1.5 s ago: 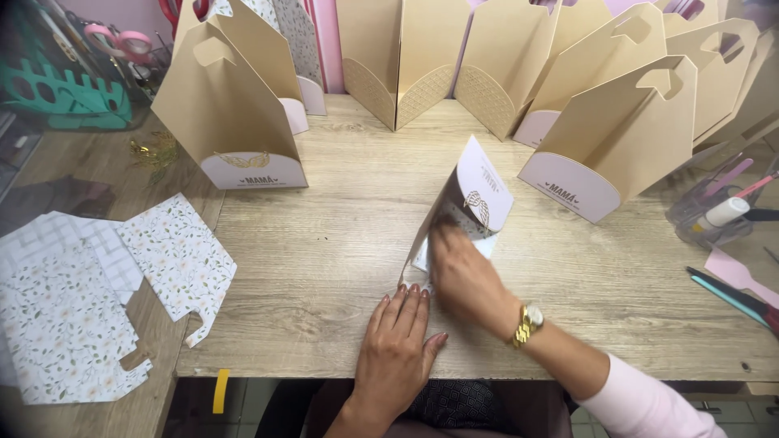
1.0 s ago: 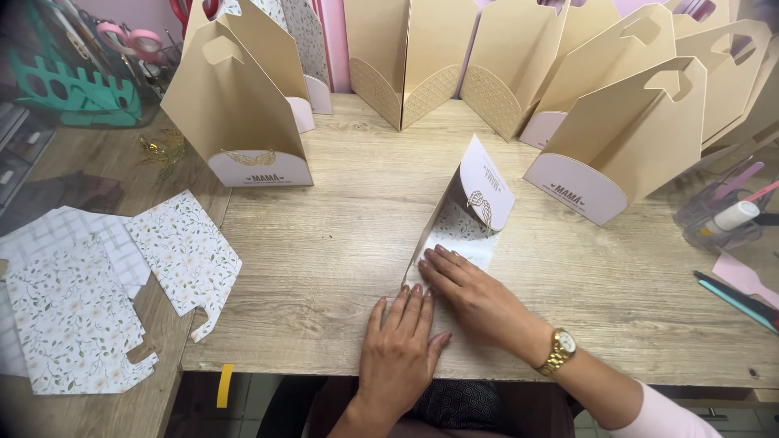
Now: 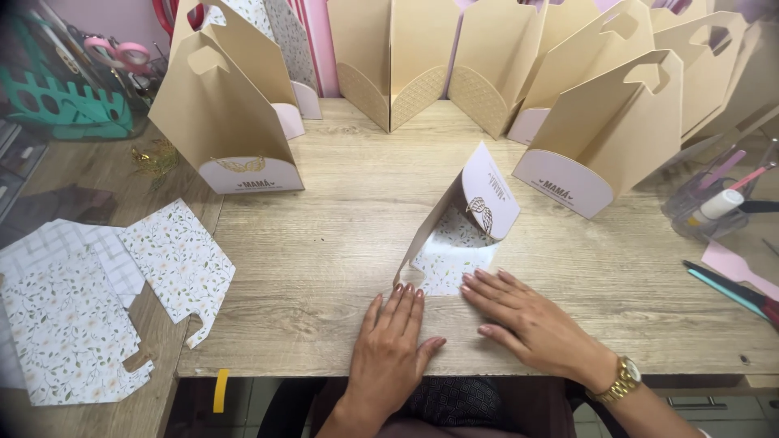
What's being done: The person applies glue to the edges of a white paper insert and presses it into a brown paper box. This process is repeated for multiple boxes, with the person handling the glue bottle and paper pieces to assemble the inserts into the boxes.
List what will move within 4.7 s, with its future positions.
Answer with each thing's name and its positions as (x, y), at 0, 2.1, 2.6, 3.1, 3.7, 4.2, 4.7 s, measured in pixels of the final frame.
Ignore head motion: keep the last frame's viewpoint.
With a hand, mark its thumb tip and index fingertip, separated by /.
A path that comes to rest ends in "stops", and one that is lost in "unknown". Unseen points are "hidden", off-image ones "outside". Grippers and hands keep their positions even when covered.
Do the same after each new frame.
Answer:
floral paper insert with white back: (68, 324) (155, 262) (406, 259) (391, 274) (380, 279) (374, 242) (381, 251)
white glue bottle with yellow tip: (718, 206) (718, 206) (718, 206) (718, 206) (729, 199) (724, 223) (454, 332)
left hand: (445, 341)/(422, 293) (192, 331)/(145, 328) (421, 316)/(406, 251) (360, 284)/(408, 241) (336, 262)/(398, 230) (326, 235)/(408, 198) (345, 253)/(402, 214)
right hand: (478, 333)/(459, 289) (517, 319)/(523, 287) (461, 338)/(450, 316) (530, 355)/(523, 303) (706, 193)/(726, 206) (721, 219)/(735, 221) (450, 336)/(456, 321)

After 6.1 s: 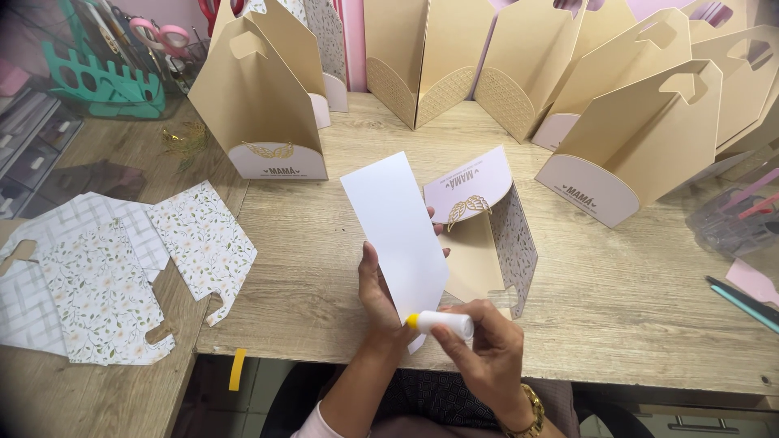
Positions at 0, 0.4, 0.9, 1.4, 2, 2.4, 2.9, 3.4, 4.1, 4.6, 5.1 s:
floral paper insert with white back: (397, 237) (396, 238) (392, 239) (389, 237) (390, 237) (388, 238) (390, 237) (397, 237) (394, 248) (388, 260) (382, 266)
white glue bottle with yellow tip: (441, 324) (452, 317) (456, 329) (441, 345) (447, 360) (446, 360) (457, 345) (467, 320) (479, 299) (471, 299) (466, 298)
left hand: (368, 242)/(416, 209) (366, 242)/(414, 207) (362, 240)/(410, 204) (360, 241)/(406, 203) (358, 240)/(407, 206) (357, 240)/(405, 204) (359, 240)/(407, 205) (363, 240)/(415, 204) (357, 246)/(422, 212) (351, 261)/(412, 226) (346, 269)/(406, 233)
right hand: (436, 330)/(446, 321) (448, 319)/(454, 315) (451, 332)/(459, 327) (435, 351)/(446, 342) (437, 369)/(452, 353) (435, 370)/(452, 354) (448, 353)/(464, 337) (461, 326)/(472, 314) (474, 303)/(483, 301) (469, 301)/(475, 299) (462, 300)/(470, 297)

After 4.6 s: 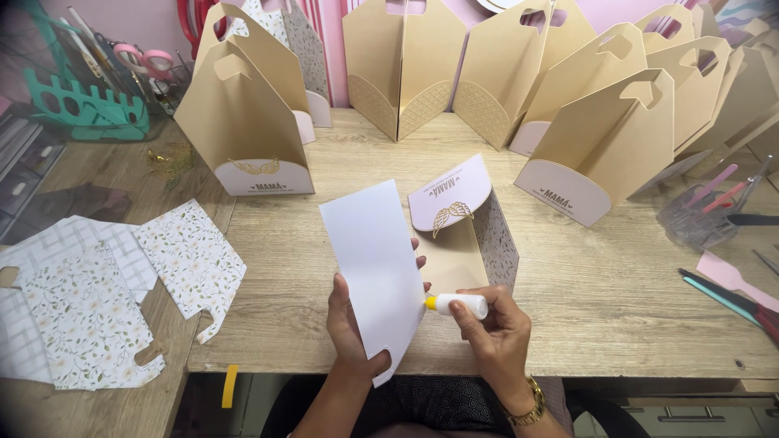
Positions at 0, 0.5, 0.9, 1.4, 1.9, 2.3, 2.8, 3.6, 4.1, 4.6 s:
floral paper insert with white back: (375, 271) (370, 277) (373, 288) (376, 293) (380, 292) (384, 296) (388, 298) (393, 300) (388, 297) (382, 291)
white glue bottle with yellow tip: (458, 305) (452, 305) (447, 293) (447, 272) (447, 243) (444, 221) (434, 209) (386, 232) (392, 272) (392, 316)
left hand: (340, 274)/(397, 238) (334, 282)/(392, 245) (340, 296)/(393, 256) (341, 300)/(397, 264) (347, 299)/(400, 261) (353, 301)/(405, 263) (358, 299)/(408, 264) (365, 296)/(405, 274) (362, 295)/(405, 288) (348, 293)/(404, 267)
right hand: (455, 307)/(462, 305) (449, 307)/(457, 304) (446, 295)/(450, 292) (445, 271)/(453, 272) (445, 240)/(456, 244) (443, 217)/(454, 226) (433, 206)/(445, 216) (386, 230)/(402, 235) (392, 274)/(402, 269) (394, 316)/(398, 310)

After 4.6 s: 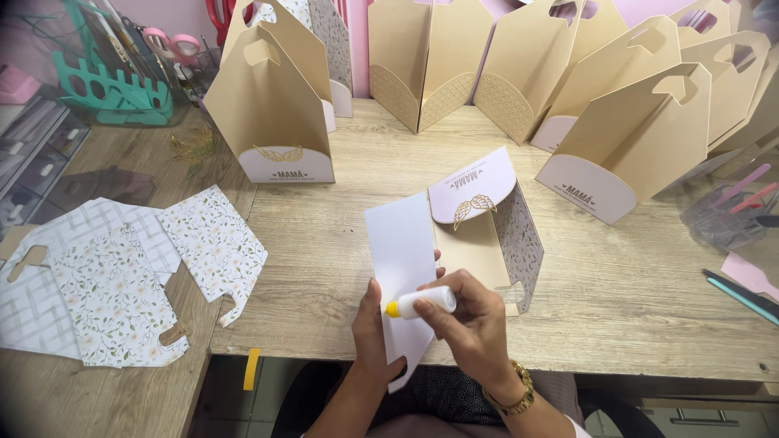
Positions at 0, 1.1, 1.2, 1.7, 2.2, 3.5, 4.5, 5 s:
floral paper insert with white back: (404, 280) (386, 276) (394, 273) (425, 282) (455, 303) (544, 278) (517, 260) (511, 261)
white glue bottle with yellow tip: (422, 303) (647, 259) (732, 223) (754, 211) (740, 210) stops
left hand: (372, 280)/(426, 257) (353, 281)/(396, 244) (363, 279)/(403, 244) (397, 287)/(435, 251) (420, 298)/(467, 270) (469, 272)/(420, 196) (461, 281)/(418, 208) (468, 286)/(454, 258)
right hand: (419, 304)/(423, 298) (655, 260)/(672, 264) (741, 216)/(753, 223) (728, 202)/outside (505, 369)/(510, 340) (560, 305)/(615, 282) (522, 269)/(566, 251) (510, 272)/(560, 248)

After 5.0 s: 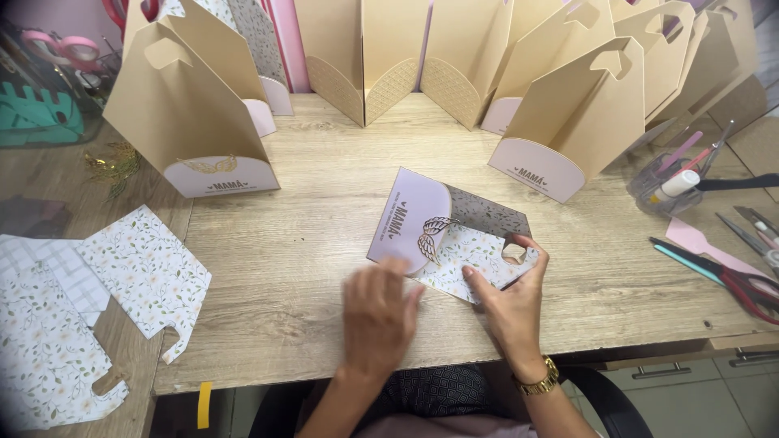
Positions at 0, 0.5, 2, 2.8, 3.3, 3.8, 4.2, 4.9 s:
brown paper box with lilac MAMÁ label, gold wings and floral lining: (443, 229) (445, 235) (438, 225) (434, 224) (431, 217) (429, 216) (425, 220) (427, 212)
floral paper insert with white back: (465, 259) (467, 265) (455, 264) (451, 260) (445, 253) (440, 244) (432, 244) (419, 242)
left hand: (425, 289)/(407, 262) (447, 312)/(443, 286) (452, 298)/(443, 270) (447, 294)/(453, 267) (434, 295)/(445, 261) (456, 281)/(472, 261) (438, 290)/(469, 268) (437, 273)/(451, 234)
right hand: (465, 270)/(511, 240) (500, 277)/(543, 238) (506, 287)/(517, 256) (506, 285)/(516, 251) unknown

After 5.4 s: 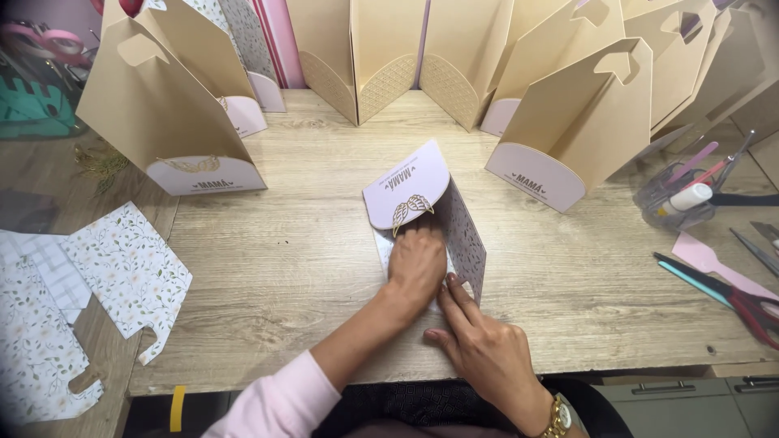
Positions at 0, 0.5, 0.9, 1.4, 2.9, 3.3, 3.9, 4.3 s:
brown paper box with lilac MAMÁ label, gold wings and floral lining: (424, 217) (425, 216) (425, 218) (408, 242) (432, 234) stops
floral paper insert with white back: (411, 258) (413, 261) (418, 263) (414, 274) (433, 260) (432, 258) (428, 265) (423, 267)
left hand: (429, 244)/(432, 247) (424, 236)/(427, 244) (412, 266)/(434, 229) (436, 357)/(425, 315) (456, 409)/(424, 315) (456, 404)/(427, 318) stops
right hand: (426, 335)/(442, 287) (428, 333)/(442, 289) (430, 329)/(447, 284) (432, 335)/(446, 286) (392, 320)/(390, 263) (396, 332)/(392, 276) (372, 301)/(376, 249) (362, 280)/(396, 260)

